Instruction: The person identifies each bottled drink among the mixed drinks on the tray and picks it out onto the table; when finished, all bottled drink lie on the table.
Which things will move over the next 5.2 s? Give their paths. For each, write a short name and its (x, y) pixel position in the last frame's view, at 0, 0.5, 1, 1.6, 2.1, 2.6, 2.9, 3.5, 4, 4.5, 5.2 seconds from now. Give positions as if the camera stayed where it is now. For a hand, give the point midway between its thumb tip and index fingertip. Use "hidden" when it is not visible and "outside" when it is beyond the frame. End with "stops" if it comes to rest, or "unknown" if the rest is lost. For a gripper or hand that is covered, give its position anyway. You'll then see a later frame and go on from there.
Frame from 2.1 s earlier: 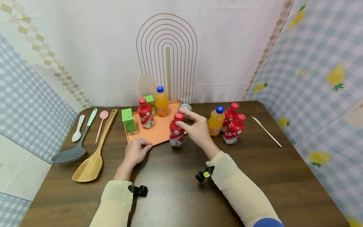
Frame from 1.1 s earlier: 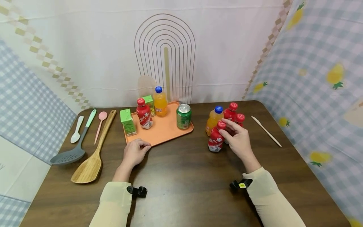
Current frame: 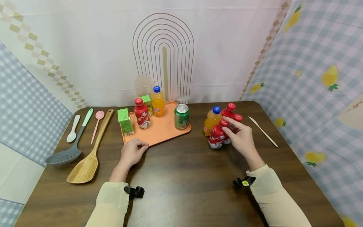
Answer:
red drink bottle: (142, 114) (142, 114) (142, 114) (142, 114) (142, 114) (142, 114) (142, 114) (142, 114) (142, 116) (142, 117) (146, 120)
right hand: (224, 123) (224, 123) (224, 123) (228, 116) (199, 115) (162, 112) (149, 105) (136, 100) (138, 102) (139, 102) (144, 106)

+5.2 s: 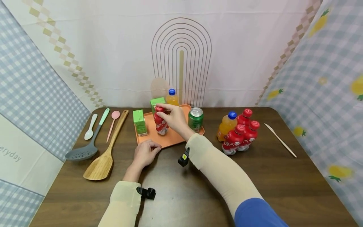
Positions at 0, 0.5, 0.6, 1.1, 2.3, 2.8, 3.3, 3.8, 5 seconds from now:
red drink bottle: (161, 122) (174, 134) (179, 137) (204, 147) (240, 155) stops
right hand: (159, 108) (176, 120) (181, 123) (208, 133) (247, 142) stops

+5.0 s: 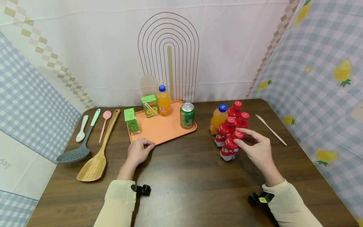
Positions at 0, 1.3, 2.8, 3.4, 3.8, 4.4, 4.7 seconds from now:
orange soda bottle with blue cap: (163, 102) (163, 102) (163, 102) (164, 105) (163, 109) (159, 119) (157, 123)
right hand: (238, 134) (170, 113) (162, 88) (163, 91) (162, 95) (157, 104) (155, 108)

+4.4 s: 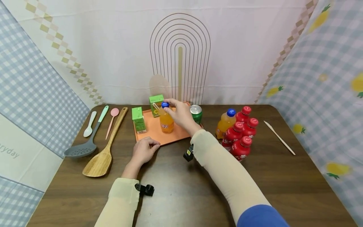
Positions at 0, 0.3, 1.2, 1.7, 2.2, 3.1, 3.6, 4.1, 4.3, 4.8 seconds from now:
orange soda bottle with blue cap: (166, 119) (164, 124) (163, 124) (165, 126) (174, 139) (233, 167) (260, 166) (262, 155) (259, 153) (256, 150)
right hand: (165, 104) (163, 109) (161, 110) (164, 111) (174, 126) (241, 153) (272, 150) (272, 144) (268, 142) (265, 138)

